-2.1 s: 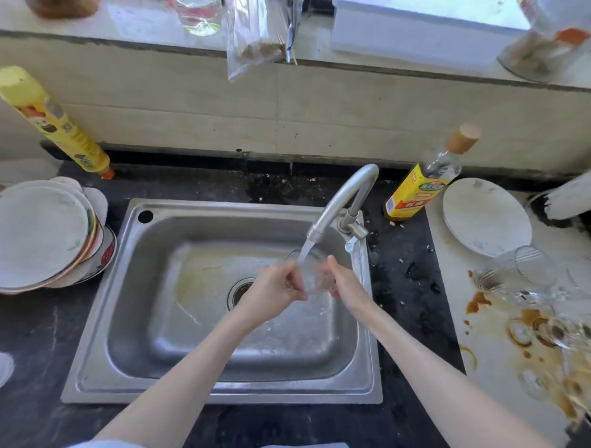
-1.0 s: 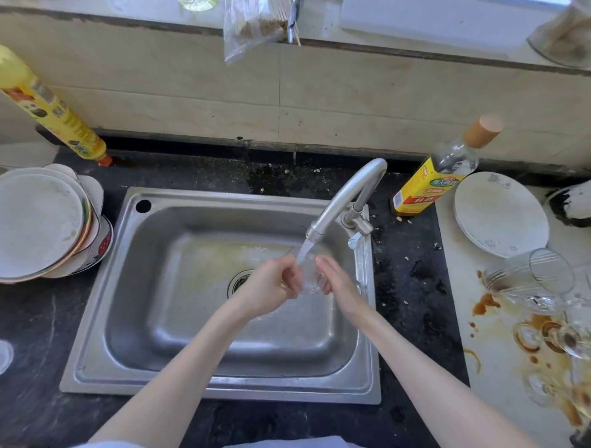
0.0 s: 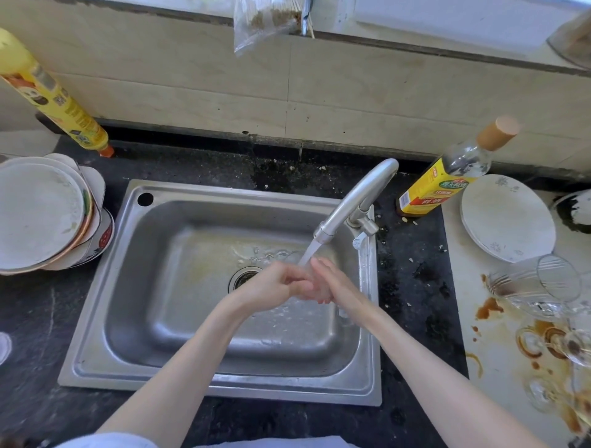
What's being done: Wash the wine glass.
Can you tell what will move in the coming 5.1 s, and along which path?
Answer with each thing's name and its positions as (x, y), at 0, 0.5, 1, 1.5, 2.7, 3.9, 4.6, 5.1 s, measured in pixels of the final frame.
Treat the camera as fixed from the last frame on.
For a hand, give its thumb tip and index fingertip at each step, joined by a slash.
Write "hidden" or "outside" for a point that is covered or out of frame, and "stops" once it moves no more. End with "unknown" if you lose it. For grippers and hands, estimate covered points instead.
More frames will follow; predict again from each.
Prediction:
clear stemmed wine glass: (312, 285) (314, 287) (311, 284) (311, 284) (304, 277) (312, 287) (310, 264) (311, 266)
left hand: (310, 284)/(318, 288) (309, 284)/(303, 281) (307, 291)/(317, 292) (310, 281)/(319, 284) (299, 237)/(286, 266) (305, 270)/(309, 271) (318, 255)/(305, 239) (331, 263)/(307, 236)
right hand: (309, 254)/(299, 265) (317, 245)/(292, 273) (306, 254)/(294, 271) (307, 253)/(289, 265) (318, 244)/(295, 281) (309, 257)/(292, 278) (333, 234)/(293, 285) (337, 251)/(298, 259)

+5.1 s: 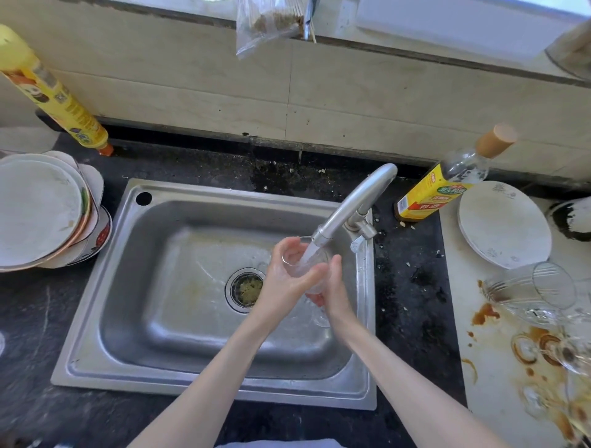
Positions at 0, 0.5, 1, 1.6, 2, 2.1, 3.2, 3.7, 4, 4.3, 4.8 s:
clear stemmed wine glass: (308, 269) (289, 274) (274, 256) (274, 265) (266, 266) (270, 266) (301, 278) (301, 276) (298, 275) (301, 266) (298, 256)
metal faucet handle: (360, 239) (360, 239) (360, 239) (360, 239) (360, 239) (360, 239) (360, 239) (360, 239) (360, 239) (369, 231) (372, 231)
left hand: (329, 266)/(305, 239) (303, 247)/(288, 247) (266, 218)/(269, 236) (259, 239)/(271, 268) (251, 239)/(264, 265) (250, 237)/(267, 262) (327, 296)/(304, 255) (323, 295)/(301, 257) (323, 293)/(299, 255) (320, 283)/(300, 245) (324, 264)/(296, 229)
right hand: (335, 254)/(296, 262) (307, 259)/(280, 297) (292, 265)/(283, 277) (302, 242)/(296, 257) (294, 269)/(287, 264) (305, 255)/(290, 259) (316, 291)/(308, 283) (347, 258)/(341, 254) (349, 262)/(347, 249) (371, 243)/(364, 235) (341, 269)/(328, 280)

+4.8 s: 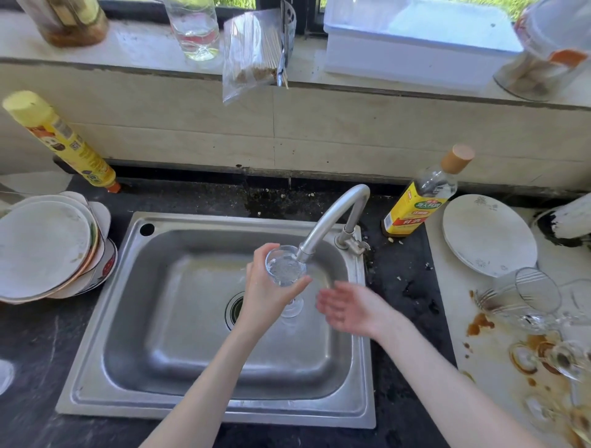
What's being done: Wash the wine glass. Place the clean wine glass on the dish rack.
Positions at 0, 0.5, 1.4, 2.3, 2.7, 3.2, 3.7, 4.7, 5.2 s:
clear stemmed wine glass: (286, 273) (300, 287) (347, 322) hidden hidden hidden hidden hidden hidden
left hand: (311, 279)/(283, 248) (303, 296)/(278, 274) (298, 357)/(282, 317) unknown
right hand: (330, 285)/(318, 295) (312, 282)/(307, 287) (345, 317)/(340, 319) unknown

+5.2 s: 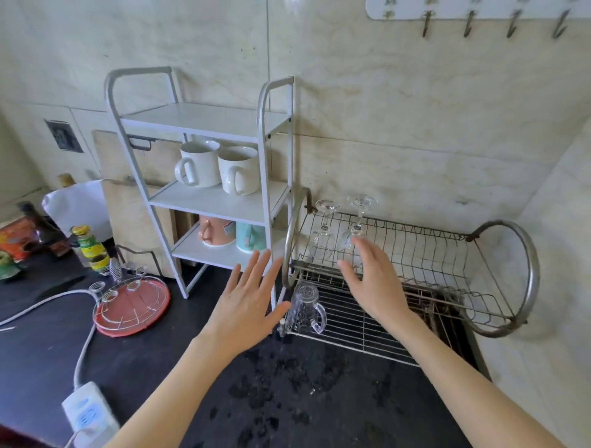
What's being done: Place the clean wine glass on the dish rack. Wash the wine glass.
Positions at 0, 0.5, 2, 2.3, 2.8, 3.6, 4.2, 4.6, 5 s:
left hand: (293, 301)/(278, 253) outside outside outside outside outside outside outside outside
right hand: (338, 259)/(351, 234) outside outside outside outside outside outside outside outside

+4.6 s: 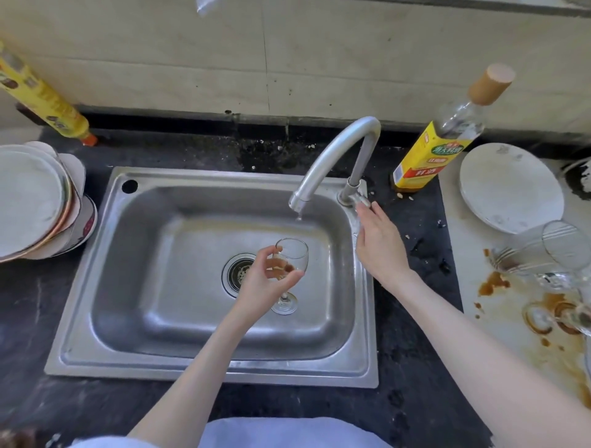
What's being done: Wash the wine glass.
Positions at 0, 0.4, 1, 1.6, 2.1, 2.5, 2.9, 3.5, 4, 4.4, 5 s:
clear stemmed wine glass: (289, 265) (285, 266) (282, 291) (274, 259) (274, 256) (271, 251) (279, 244) (271, 246) (266, 242) (261, 241) (285, 241)
left hand: (304, 271)/(286, 251) (304, 270)/(281, 250) (280, 270)/(279, 291) (279, 226)/(289, 251) (283, 220)/(284, 234) (280, 218)/(276, 235) (283, 205)/(288, 226) (264, 208)/(273, 231) (260, 218)/(273, 244) (258, 210)/(267, 225) (276, 222)/(269, 205)
right hand: (367, 231)/(361, 206) (355, 235)/(355, 205) (302, 273)/(302, 278) (277, 246)/(269, 273) (279, 238)/(268, 270) (261, 262)/(272, 261) (285, 233)/(266, 259) (280, 239)/(268, 247) (272, 239)/(268, 234) (282, 244)/(279, 255) (293, 226)/(275, 236)

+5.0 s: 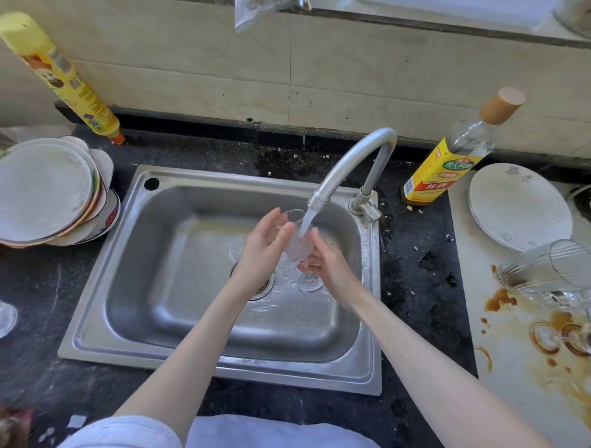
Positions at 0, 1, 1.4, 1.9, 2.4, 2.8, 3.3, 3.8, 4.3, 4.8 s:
clear stemmed wine glass: (297, 243) (311, 247) (304, 253) (304, 262) (310, 266) (310, 268) (299, 268) (303, 257) (295, 257) (287, 241)
left hand: (291, 224)/(285, 208) (310, 263)/(297, 254) (300, 269)/(295, 259) (296, 286)/(309, 281) (300, 280)/(296, 276) (295, 281)/(299, 276) (304, 268)/(288, 260) (293, 260)/(283, 255) (290, 257)/(276, 259) (279, 243)/(273, 251)
right hand: (307, 228)/(288, 238) (317, 217)/(301, 254) (303, 233)/(294, 244) (310, 232)/(297, 247) (314, 229)/(290, 269) (313, 229)/(292, 267) (305, 244)/(288, 259) (318, 227)/(293, 273) (360, 234)/(351, 232) (369, 223)/(359, 220)

